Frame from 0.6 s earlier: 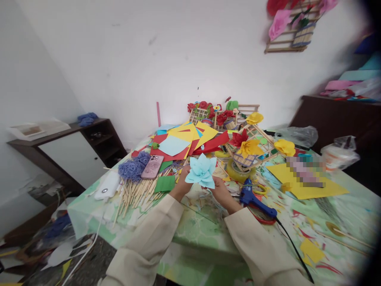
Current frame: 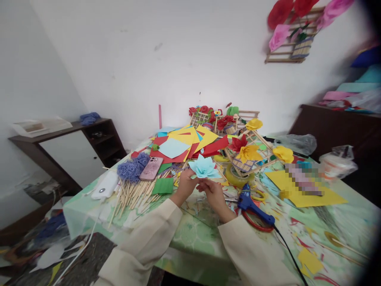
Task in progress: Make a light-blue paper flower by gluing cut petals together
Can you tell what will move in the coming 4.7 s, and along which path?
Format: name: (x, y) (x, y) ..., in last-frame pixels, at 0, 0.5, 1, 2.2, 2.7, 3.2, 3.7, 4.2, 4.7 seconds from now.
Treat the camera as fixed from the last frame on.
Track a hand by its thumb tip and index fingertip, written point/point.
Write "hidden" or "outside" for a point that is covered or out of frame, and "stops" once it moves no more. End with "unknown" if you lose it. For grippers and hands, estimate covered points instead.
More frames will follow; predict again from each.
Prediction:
light-blue paper flower: (204, 168) (201, 167) (210, 185) (217, 187) (205, 176) (219, 173) (217, 163) (215, 162) (209, 173)
left hand: (203, 176)/(204, 178) (202, 174)/(202, 177) (214, 193)/(211, 192) (210, 190)/(208, 192) unknown
right hand: (201, 183)/(197, 185) (200, 187)/(195, 184) (223, 169)/(214, 180) (223, 174)/(222, 183) (227, 168)/(216, 175) (213, 176)/(207, 171) (216, 177)/(209, 179) (214, 177)/(209, 175) (218, 178)/(213, 178)

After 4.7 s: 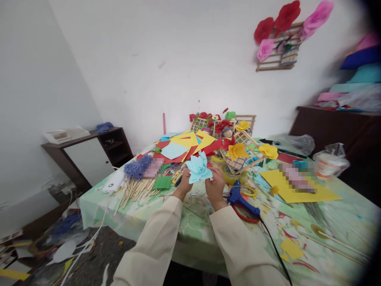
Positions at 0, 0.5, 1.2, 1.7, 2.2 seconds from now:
light-blue paper flower: (199, 168) (203, 171) (201, 166) (201, 168) (209, 168)

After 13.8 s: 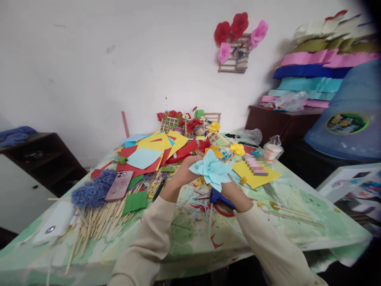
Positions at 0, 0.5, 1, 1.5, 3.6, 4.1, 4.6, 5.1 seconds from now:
light-blue paper flower: (211, 169) (209, 150) (212, 154) (206, 152) (226, 172) (213, 159) (152, 156) (215, 190)
left hand: (210, 172)/(206, 174) (210, 160)/(209, 159) (213, 165)/(211, 161) (208, 161)/(207, 156) (221, 172)/(221, 173) (222, 167)/(218, 166) (161, 158)/(160, 164) (216, 198)/(212, 196)
right hand: (202, 171)/(204, 172) (204, 177)/(202, 180) (206, 178)/(205, 183) (209, 181)/(206, 186) (224, 177)/(219, 176) (239, 181)/(236, 187) (248, 186)/(246, 192) (217, 208)/(210, 208)

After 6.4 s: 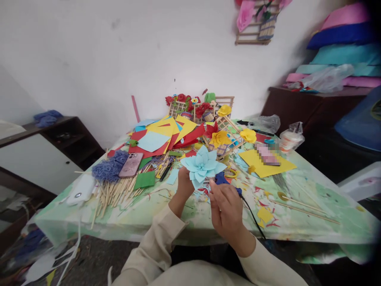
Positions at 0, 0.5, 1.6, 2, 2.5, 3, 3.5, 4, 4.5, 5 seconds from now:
light-blue paper flower: (203, 166) (199, 167) (195, 164) (180, 164) (202, 186) (193, 182) (188, 176) (183, 175) (167, 156) (156, 141)
left hand: (205, 172)/(204, 170) (198, 167)/(200, 168) (195, 172)/(194, 174) (187, 172)/(190, 171) (202, 190)/(196, 192) (196, 185)/(190, 188) (192, 191)/(189, 185) (187, 183)/(184, 180) unknown
right hand: (213, 198)/(209, 180) (216, 171)/(203, 159) (204, 197)/(206, 208) (200, 191)/(200, 198) (204, 188)/(201, 191) (204, 186)/(202, 193) (199, 191)/(197, 196) (198, 193)/(199, 198) (200, 193)/(197, 196) (195, 203)/(192, 210)

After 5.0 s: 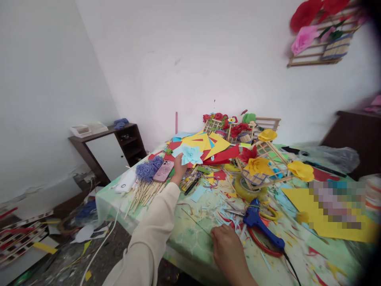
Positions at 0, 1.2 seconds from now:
light-blue paper flower: (189, 154) (221, 182)
left hand: (188, 157)/(188, 160) (231, 195)/(228, 197)
right hand: (218, 234)/(213, 242) (231, 220)/(234, 205)

